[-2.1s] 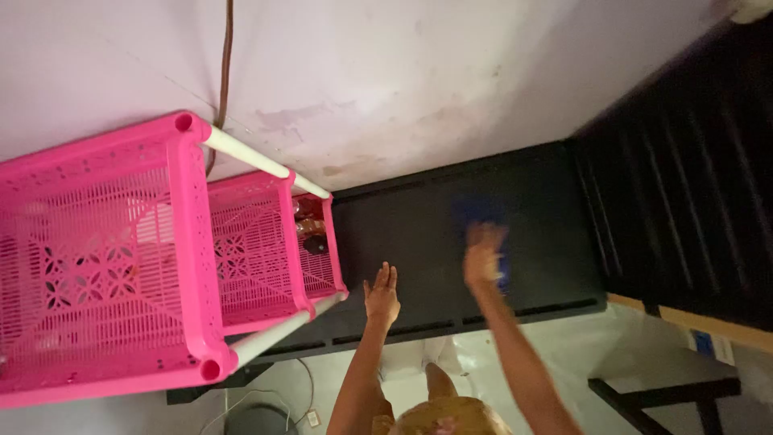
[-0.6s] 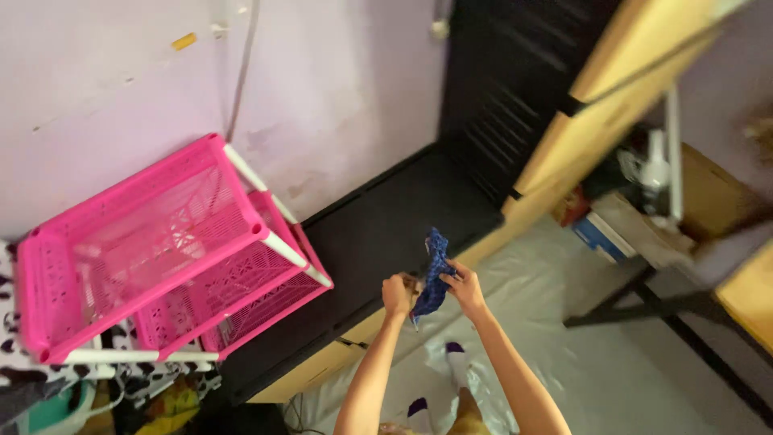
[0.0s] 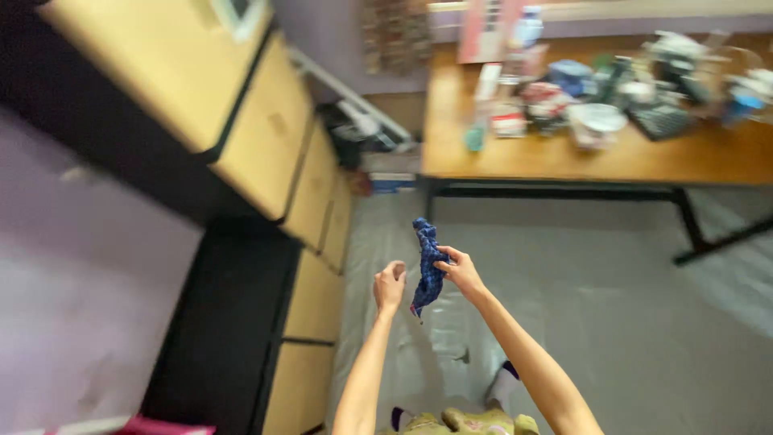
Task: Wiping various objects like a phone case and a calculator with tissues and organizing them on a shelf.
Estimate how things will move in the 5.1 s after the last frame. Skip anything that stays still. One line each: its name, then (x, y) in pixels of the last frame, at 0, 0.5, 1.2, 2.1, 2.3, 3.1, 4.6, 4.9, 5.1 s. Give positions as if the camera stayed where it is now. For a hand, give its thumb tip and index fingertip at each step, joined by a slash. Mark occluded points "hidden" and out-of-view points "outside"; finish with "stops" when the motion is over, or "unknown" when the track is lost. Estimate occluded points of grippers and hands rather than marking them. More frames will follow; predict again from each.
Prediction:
blue checked cloth: (428, 266) (588, 226) (682, 167) outside outside outside stops
left hand: (405, 270)/(402, 264) (548, 223)/(551, 211) (646, 154)/(656, 147) (753, 122)/(756, 114) (748, 122)/(749, 114) (678, 126)/(670, 127) (652, 123)/(640, 122) (655, 122)/(636, 119) (649, 120)/(641, 115)
right hand: (434, 264)/(431, 248) (595, 229)/(596, 215) (689, 173)/(695, 167) outside outside (689, 115)/(685, 113) (690, 95)/(662, 91) (688, 99)/(658, 100) (673, 108)/(656, 103)

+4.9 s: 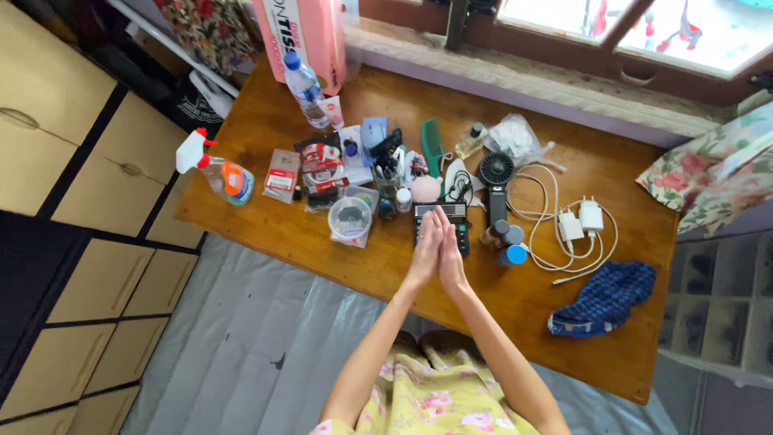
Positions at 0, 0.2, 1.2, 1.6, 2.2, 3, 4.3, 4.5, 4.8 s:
small bottle with dark gray cap: (495, 231) (495, 231) (495, 231) (495, 231) (472, 230) (309, 294) outside outside outside
bunch of small bottles with blue and gray caps: (512, 249) (512, 249) (512, 249) (512, 249) (486, 234) (364, 286) outside outside outside
left hand: (436, 231)/(429, 215) (427, 230)/(432, 214) (425, 247)/(425, 246) (459, 257)/(455, 222) (468, 251)/(467, 236) (360, 275)/(346, 260) outside outside outside
right hand: (452, 229)/(437, 211) (438, 234)/(437, 212) (453, 235)/(450, 237) (491, 256)/(520, 234) (468, 254)/(486, 229) (376, 273)/(389, 241) outside outside outside

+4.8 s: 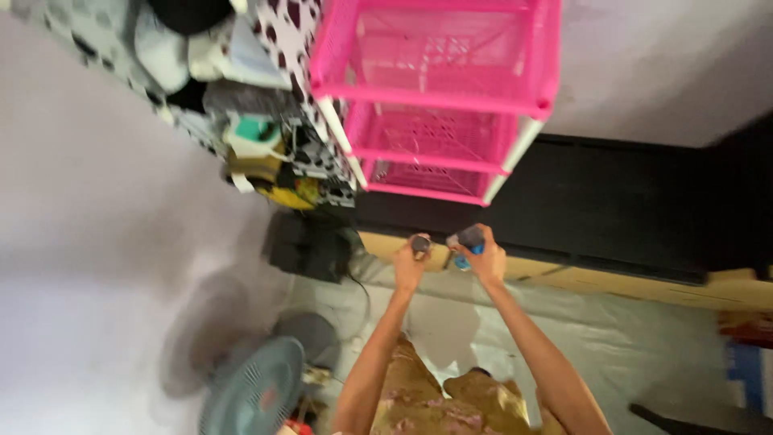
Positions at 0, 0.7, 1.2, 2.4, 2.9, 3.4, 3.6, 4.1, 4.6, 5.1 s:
small bottle with dark gray cap: (419, 247) (400, 191) (409, 191) hidden hidden hidden hidden hidden hidden hidden
bunch of small bottles with blue and gray caps: (467, 244) hidden hidden hidden (477, 196) hidden hidden hidden (464, 189) (464, 189)
left hand: (429, 250)/(426, 237) (413, 204)/(409, 193) (423, 202)/(417, 196) (426, 194)/(420, 190) (426, 194)/(423, 190) (432, 198)/(424, 197) (439, 201)/(429, 202) (451, 203)/(449, 197) (457, 202)/(456, 196) (443, 217)/(442, 205)
right hand: (456, 244)/(477, 224) (457, 195)/(458, 190) (454, 201)/(467, 192) (437, 183)/(446, 167) (443, 191)/(445, 170) (455, 191)/(463, 176) (459, 209)/(465, 190) (456, 211)/(464, 197) (457, 223)/(464, 199) (466, 235)/(476, 210)

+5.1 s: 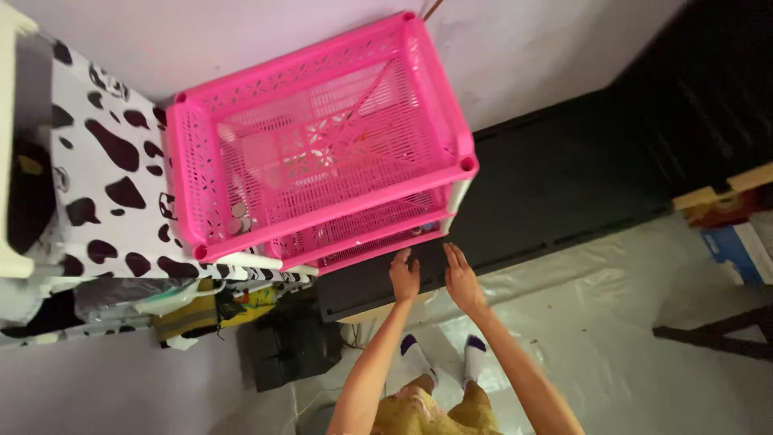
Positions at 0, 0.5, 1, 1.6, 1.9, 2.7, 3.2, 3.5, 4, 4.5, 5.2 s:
left hand: (417, 258)/(409, 247) (570, 335)/(574, 321) outside outside outside outside outside outside outside outside outside
right hand: (450, 268)/(446, 241) (599, 367)/(613, 338) outside outside outside outside outside outside outside outside outside

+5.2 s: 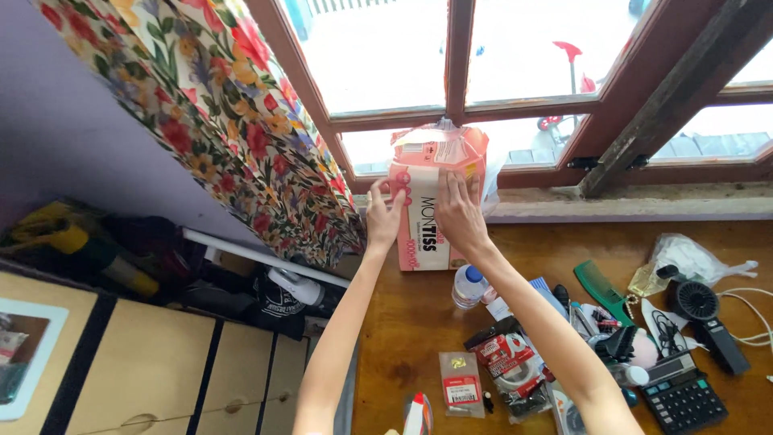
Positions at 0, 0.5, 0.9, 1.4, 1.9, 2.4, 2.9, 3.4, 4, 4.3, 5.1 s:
pink Montiss tissue pack: (437, 193) (421, 213) (428, 225) (429, 227) (423, 234) (413, 220) (424, 229) (534, 305) stops
white tissue: hidden hidden hidden hidden hidden (451, 235) (508, 275) (507, 359) (514, 405) (512, 403) (512, 396)
round clear plastic container: (564, 412) (564, 412) (564, 412) (564, 412) (564, 412) (564, 412) (564, 412) (564, 412) (508, 393) (481, 383) (509, 400)
left hand: (404, 191)/(386, 181) (399, 225)/(370, 214) (403, 246)/(377, 231) (405, 252)/(378, 232) (400, 256)/(373, 238) (387, 225)/(360, 212) (409, 243)/(380, 219) (497, 358)/(488, 343) (491, 396)/(493, 379) (466, 380)/(455, 380) (488, 392)/(482, 394)
right hand: (439, 203)/(447, 169) (426, 251)/(427, 222) (417, 231)/(410, 214) (419, 243)/(418, 229) (419, 246)/(417, 239) (504, 241)/(494, 237) (551, 277)/(546, 277) (553, 353)/(545, 355) (532, 401)/(537, 392) (527, 396)/(526, 383) (520, 400)/(516, 378)

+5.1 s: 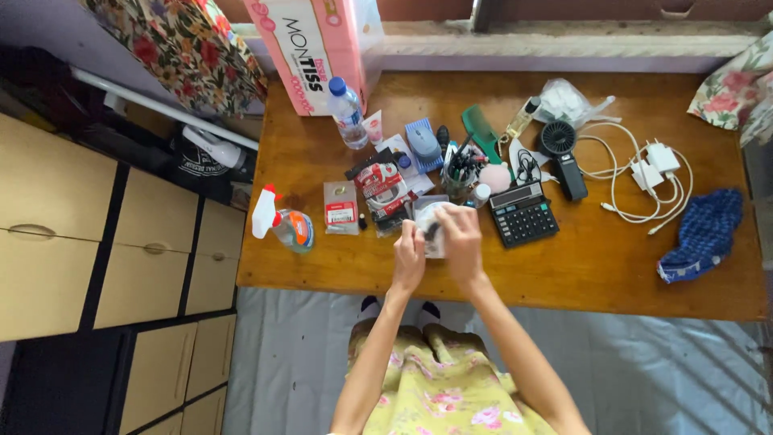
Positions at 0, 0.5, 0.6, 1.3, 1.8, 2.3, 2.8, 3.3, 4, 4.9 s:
white tissue: (436, 225) (426, 257) (441, 245) (430, 260) (444, 258) (456, 242) (450, 259) (442, 250) (410, 242) (441, 188)
round clear plastic container: (429, 226) (416, 223) (411, 221) (412, 230) (390, 242) (392, 235) (379, 219) (379, 219) (379, 219) hidden
rectangular clear plastic box with label: (432, 205) (432, 205) (432, 205) (432, 205) (432, 205) (432, 205) (432, 205) (433, 206) (464, 226) (419, 244)
left hand: (420, 228)/(417, 232) (393, 223)/(393, 228) (389, 222)/(389, 226) (398, 226)/(406, 215) (372, 242)/(374, 240) (373, 243)/(371, 242) (402, 251)/(386, 250) (423, 253)/(383, 234) (423, 253)/(390, 237) (404, 260)/(359, 249)
right hand: (444, 228)/(438, 209) (430, 259)/(420, 247) (452, 239)/(449, 232) (426, 258)/(422, 241) (449, 248)/(445, 244) (461, 237)/(463, 226) (451, 248)/(449, 243) (444, 243)/(443, 233) (419, 267)/(405, 250) (444, 209)/(435, 197)

